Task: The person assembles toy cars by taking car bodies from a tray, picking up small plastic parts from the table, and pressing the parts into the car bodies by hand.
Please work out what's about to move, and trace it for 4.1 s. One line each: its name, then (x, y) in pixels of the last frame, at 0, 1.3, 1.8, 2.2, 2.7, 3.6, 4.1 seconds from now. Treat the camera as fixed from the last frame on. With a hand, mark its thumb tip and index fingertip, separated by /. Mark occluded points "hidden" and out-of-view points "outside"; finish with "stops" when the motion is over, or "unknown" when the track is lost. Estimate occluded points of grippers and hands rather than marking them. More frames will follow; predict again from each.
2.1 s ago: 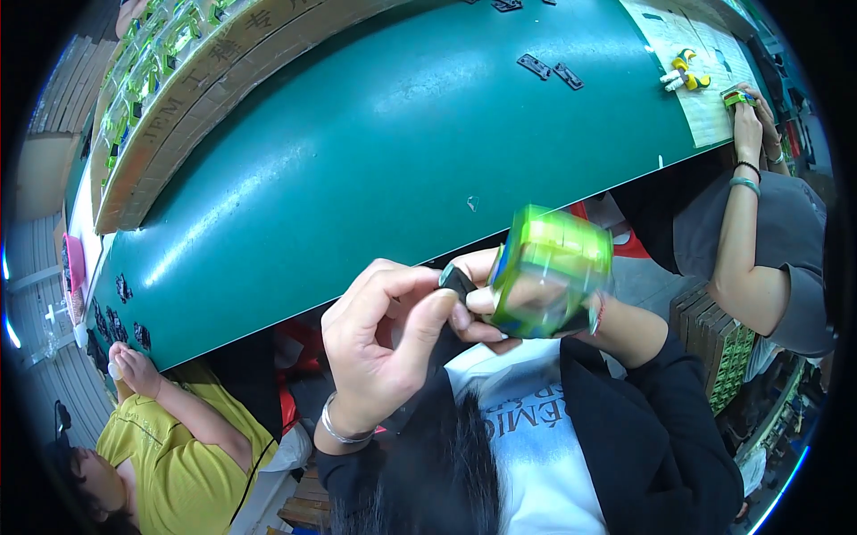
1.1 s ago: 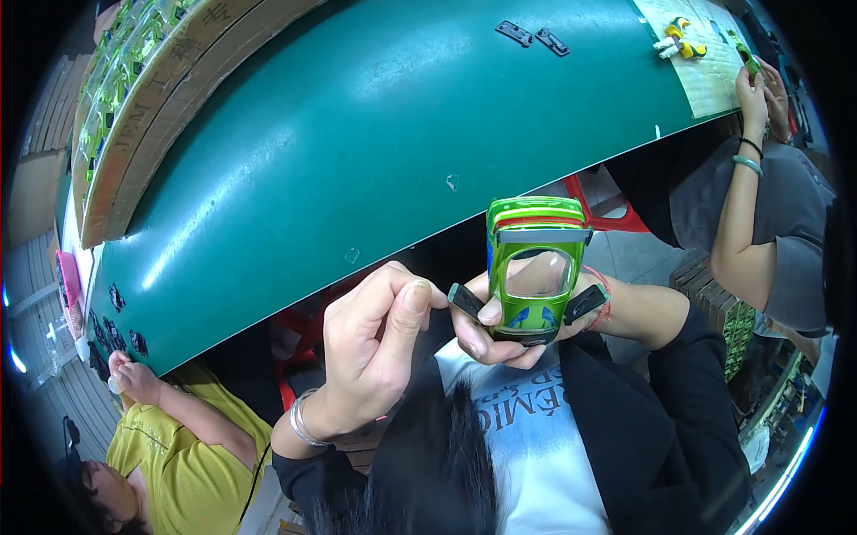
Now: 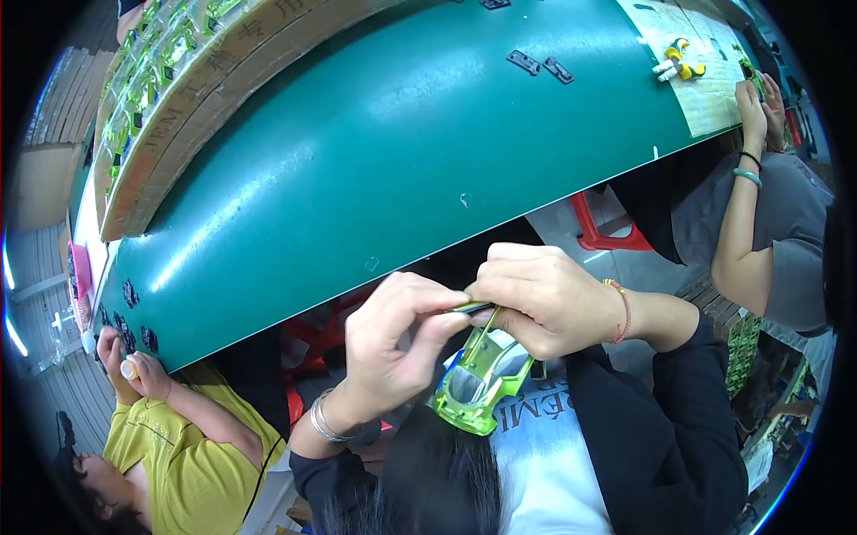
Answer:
green toy car body: (482, 374) (110, 189) (101, 189) stops
green toy car body: hidden outside outside outside outside (523, 164) (477, 168)
left hand: (459, 322)/(458, 300) (101, 197)/(110, 208) outside outside outside (434, 205)/(471, 125) (511, 72)/(505, 47)
right hand: (490, 322)/(475, 309) (446, 212)/(430, 178) (442, 212)/(428, 179) (445, 208)/(429, 180) (437, 216)/(420, 182) (471, 225)/(473, 120) (512, 194)/(497, 183)

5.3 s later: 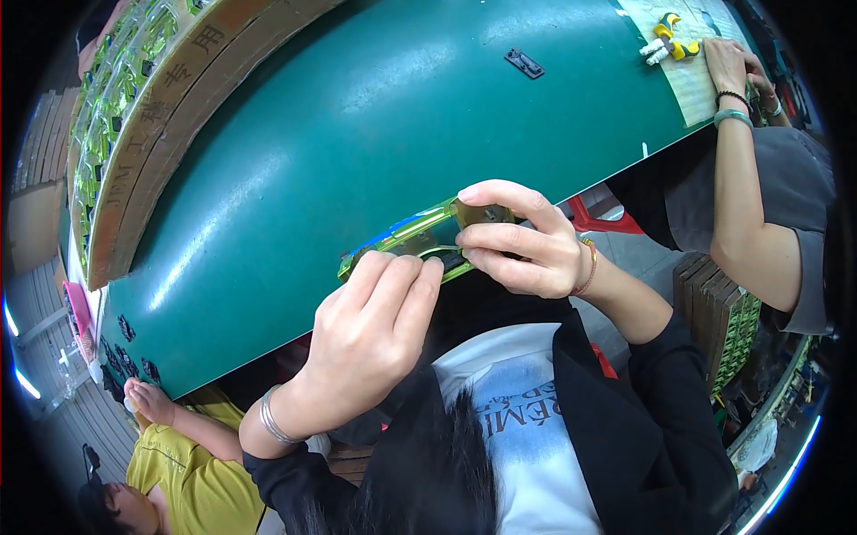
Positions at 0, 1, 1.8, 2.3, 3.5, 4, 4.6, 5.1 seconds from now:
green toy car body: (422, 241) (418, 224) (412, 226) (390, 205) (400, 211) (377, 294) (381, 346) (365, 360)
left hand: (413, 300)/(428, 262) (418, 271)/(426, 253) (418, 271)/(431, 254) (400, 262)/(400, 242) (400, 267)/(404, 253) (332, 230)/(315, 184) (336, 279)/(331, 238) (376, 336)/(330, 288)
right hand: (476, 258)/(475, 251) (467, 252)/(449, 249) (442, 269)/(427, 262) (433, 258)/(420, 241) (440, 258)/(424, 253) (408, 209)/(386, 264) (426, 275)/(381, 308) (402, 353)/(398, 359)

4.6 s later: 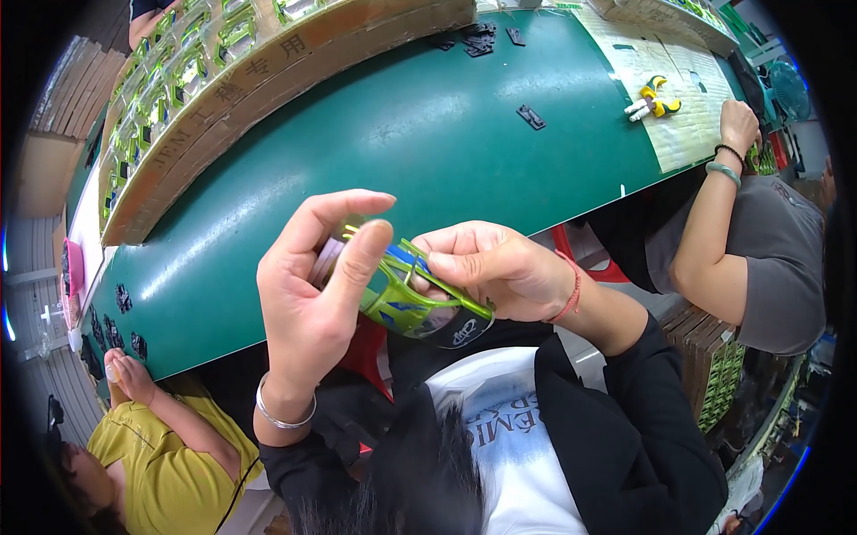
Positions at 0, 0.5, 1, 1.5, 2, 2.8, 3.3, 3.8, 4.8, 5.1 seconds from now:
green toy car body: (408, 290) (392, 305) (386, 300) (157, 42) (158, 17) outside (157, 15) (231, 64) (332, 141) (387, 166)
left hand: (382, 237)/(379, 213) (404, 286)/(376, 244) (387, 255)/(360, 214) unknown
right hand: (446, 248)/(405, 276) (419, 309)/(412, 321) (410, 264)/(396, 302) (176, 33)/(180, 67) outside/(182, 19) outside (280, 21)/outside outside (365, 246)/(369, 214) (425, 246)/(425, 224)

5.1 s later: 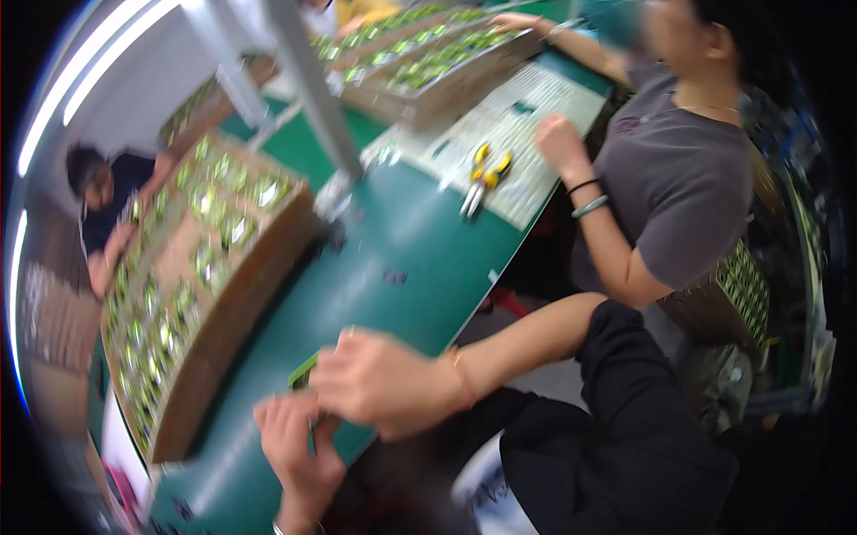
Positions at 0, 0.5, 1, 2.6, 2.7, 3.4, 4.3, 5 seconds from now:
green toy car body: (308, 379) (361, 405) (363, 412) (364, 427) (364, 429) (379, 426) (373, 368) (377, 373)
left hand: (328, 420)/(324, 411) (325, 372)/(328, 361) (345, 388)/(345, 374) (338, 408)/(328, 384) (335, 408)/(325, 385) (390, 449)/(381, 439) (310, 265)/(314, 247) (314, 285)/(311, 274)
right hand: (352, 411)/(342, 400) (367, 368)/(366, 400) (374, 386)/(362, 410) (378, 401)/(374, 427) (378, 397)/(375, 425) (412, 436)/(396, 432) (404, 379)/(399, 372) (399, 347)/(386, 338)

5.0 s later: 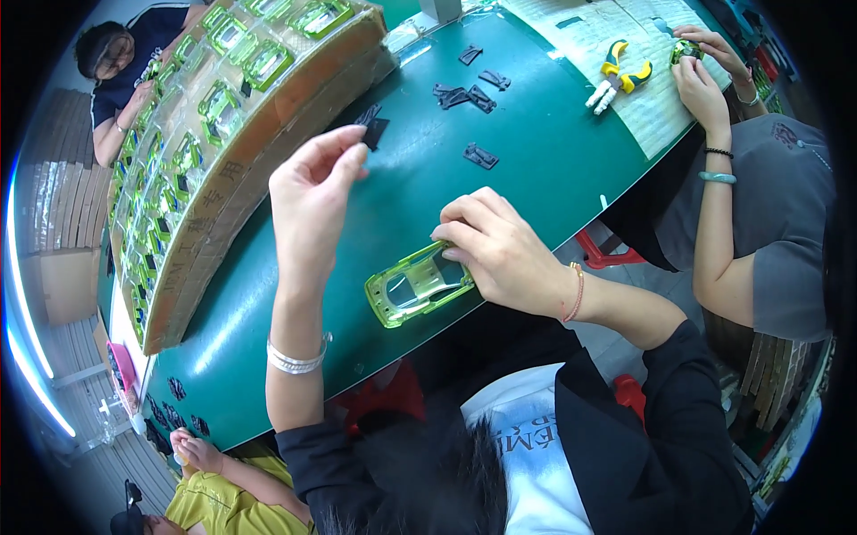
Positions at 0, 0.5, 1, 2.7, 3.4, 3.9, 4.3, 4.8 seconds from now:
green toy car body: (422, 284) (416, 293) (426, 297) (425, 329) stops
small black plastic door panel: (375, 132) (409, 263) hidden (416, 310) (418, 314) hidden hidden hidden
left hand: (355, 149)/(355, 133) (390, 281)/(390, 246) (406, 301)/(423, 255) (393, 323)/(386, 324) (398, 329)/(394, 333) (406, 332)/(403, 336) (406, 320)/(404, 325) (408, 317)/(406, 328)
right hand: (458, 254)/(444, 239) (443, 260)/(435, 254) (440, 263)/(436, 258) (435, 297)/(424, 299) (432, 298)/(426, 301) (439, 299)/(428, 302) (445, 292)/(433, 293) (446, 293)/(430, 292)

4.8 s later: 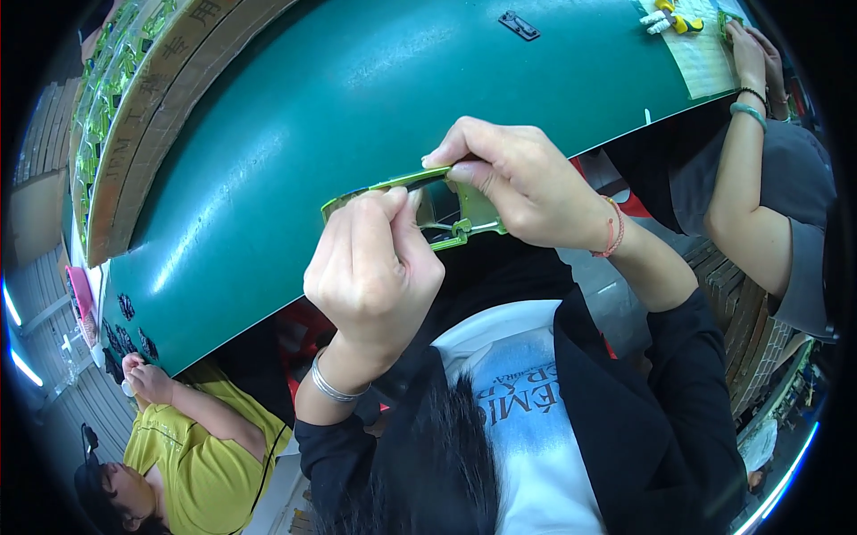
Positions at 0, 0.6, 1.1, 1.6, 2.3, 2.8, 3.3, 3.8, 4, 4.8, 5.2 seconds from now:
green toy car body: (426, 209) (419, 211) (412, 187) (446, 284) (440, 240) (434, 233) (428, 283) (443, 308) (461, 334) (481, 259) (425, 374)
small black plastic door panel: hidden hidden hidden hidden hidden hidden hidden hidden (449, 248) (401, 253) (412, 307)
left hand: (402, 191)/(399, 202) (408, 186)/(403, 195) (399, 168)/(385, 178) (409, 255)/(407, 223) (398, 209)/(404, 202) (390, 220)/(392, 212) (395, 266)/(388, 257) (414, 309)/(408, 311) (405, 370)/(399, 310) (381, 271)/(368, 248) (416, 310)/(395, 294)
right hand: (457, 168)/(436, 164) (442, 185)/(451, 172) (432, 161)/(442, 154) (445, 248)/(438, 234) (454, 194)/(432, 185) (456, 202)/(424, 189) (462, 233)/(450, 220) (473, 243)/(448, 228) (447, 267)/(440, 255) (416, 277)/(407, 287) (435, 308)/(428, 294)

